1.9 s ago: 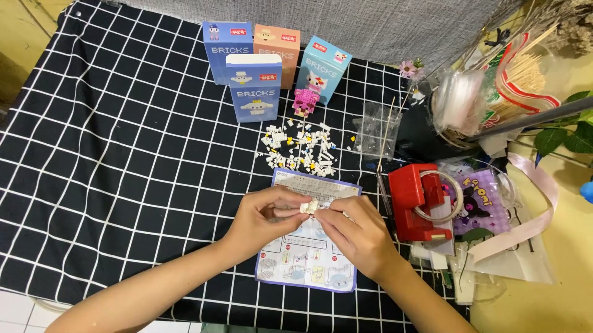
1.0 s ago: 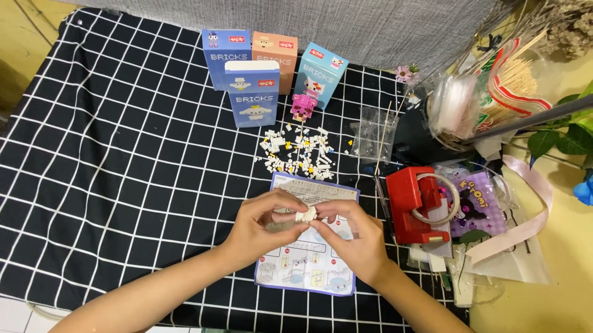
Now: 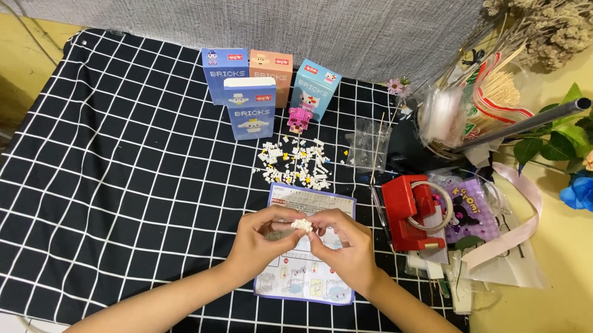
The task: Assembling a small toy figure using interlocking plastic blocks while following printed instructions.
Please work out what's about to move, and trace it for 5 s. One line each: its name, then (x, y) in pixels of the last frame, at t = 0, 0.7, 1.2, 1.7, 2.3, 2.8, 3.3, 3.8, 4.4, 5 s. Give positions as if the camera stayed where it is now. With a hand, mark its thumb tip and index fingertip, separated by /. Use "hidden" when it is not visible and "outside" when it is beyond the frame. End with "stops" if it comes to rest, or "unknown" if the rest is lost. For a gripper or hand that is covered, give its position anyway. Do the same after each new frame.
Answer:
partly built white block figure: (302, 225) (306, 220) (285, 195) (289, 198) (304, 227) (303, 228) (302, 225) (304, 223) (316, 240) (317, 245)
left hand: (304, 233)/(306, 218) (304, 236)/(308, 208) (287, 207)/(283, 191) (291, 210)/(287, 192) (308, 238)/(304, 224) (310, 240)/(304, 227) (309, 239)/(305, 226) (307, 233)/(300, 224) (307, 250)/(310, 237) (309, 254)/(310, 241)
right hand: (309, 234)/(308, 221) (312, 233)/(311, 215) (309, 236)/(300, 225) (312, 243)/(307, 236) (315, 233)/(308, 224) (311, 232)/(309, 229) (311, 231)/(305, 227) (311, 238)/(306, 218) (313, 244)/(315, 234) (312, 250)/(314, 240)

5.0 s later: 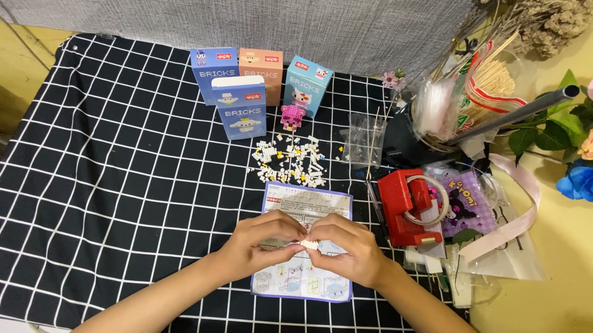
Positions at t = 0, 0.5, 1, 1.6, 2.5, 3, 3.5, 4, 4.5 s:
partly built white block figure: (309, 243) (303, 238) (302, 240) (301, 234) (302, 225) (301, 218) (284, 226) (284, 231) (284, 242)
left hand: (302, 253)/(303, 240) (297, 246)/(302, 232) (299, 250)/(300, 236) (300, 251)/(300, 223) (298, 233)/(303, 218) (301, 227)/(303, 214) (285, 227)/(286, 222) (283, 240)/(290, 223) (290, 256)/(298, 225)
right hand: (305, 248)/(307, 239) (308, 248)/(308, 231) (308, 248)/(309, 236) (312, 248)/(311, 238) (308, 233)/(305, 219) (308, 225)/(303, 213) (337, 235)/(329, 227) (335, 244)/(327, 216) (334, 243)/(327, 214)

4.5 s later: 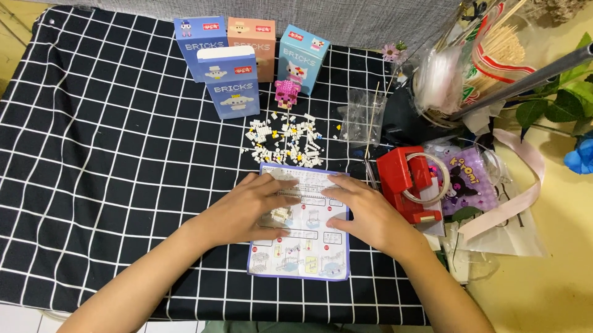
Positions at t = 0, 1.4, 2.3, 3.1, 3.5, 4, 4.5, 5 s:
long white brick plate: hidden (311, 153) (325, 177) (314, 209) stops
small white brick: hidden hidden hidden hidden hidden hidden (313, 138) (318, 190)
left hand: (287, 237)/(294, 205) (293, 255)/(299, 206) stops
right hand: (332, 223)/(324, 194) (313, 151)/(314, 153) (331, 185)/(327, 193) (312, 132)/(310, 137) (314, 141)/(312, 140) (321, 138)/(312, 135) (318, 139)/(320, 138) (321, 195)/(322, 194)

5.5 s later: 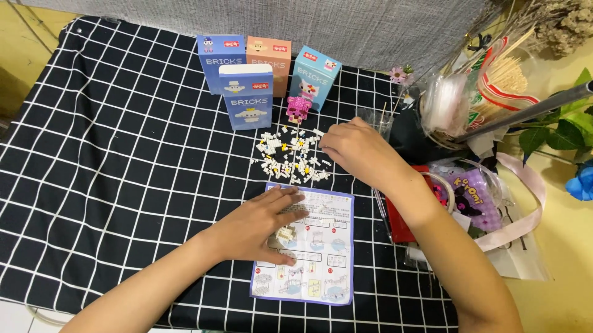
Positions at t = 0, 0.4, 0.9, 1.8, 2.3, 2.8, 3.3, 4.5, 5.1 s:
left hand: (295, 266)/(304, 216) (296, 266)/(303, 217) (295, 266)/(304, 216) (295, 267)/(304, 216) (297, 265)/(303, 215) (297, 265)/(303, 216) (295, 265)/(303, 215) (299, 214)/(302, 193) (294, 212)/(295, 203)
right hand: (325, 150)/(324, 151) (309, 168)/(307, 171) (292, 161)/(285, 158) (274, 152)/(276, 152) (336, 199)/(337, 207) (336, 205)/(339, 213) (337, 198)/(327, 194) (315, 203)/(314, 204) (302, 205)/(306, 212)

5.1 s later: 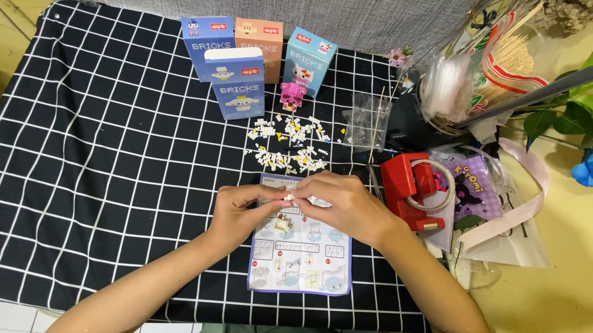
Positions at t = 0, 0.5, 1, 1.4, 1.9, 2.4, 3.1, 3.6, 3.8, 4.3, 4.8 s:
small white brick: (289, 197) (289, 200) (321, 196) (315, 198) stops
left hand: (288, 205)/(290, 195) (288, 214)/(288, 204) (263, 162)/(264, 158) (261, 166)/(264, 161) (260, 164)/(260, 159) (270, 171)/(269, 169) (275, 180)/(273, 177) (260, 166)/(260, 156) (261, 167)/(261, 158) (258, 161)/(257, 144) (254, 161)/(241, 125)
right hand: (297, 198)/(301, 205) (300, 207)/(293, 208) (327, 198)/(324, 199) (325, 155)/(316, 152) (301, 135)/(295, 138) (296, 142)/(294, 141) (332, 206)/(326, 204) (332, 173)/(325, 170) (321, 153)/(308, 150) (320, 136)/(309, 125) (310, 140)/(313, 136)

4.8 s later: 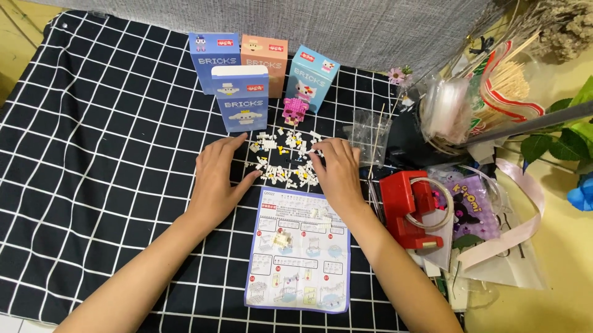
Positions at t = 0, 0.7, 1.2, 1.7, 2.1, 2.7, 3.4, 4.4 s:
left hand: (255, 174)/(244, 138) (253, 172)/(254, 170) (251, 169)/(256, 162) (252, 184)/(272, 179) (247, 180)/(268, 168) (243, 176)/(267, 167) (246, 171)/(258, 163) (251, 174)/(263, 170)
right hand: (311, 153)/(314, 150) (311, 158)/(291, 149) (325, 153)/(309, 160) (328, 173)/(312, 179) (324, 170)/(310, 170) (322, 182)/(315, 187) (312, 186)/(310, 188) (318, 173)/(308, 170)

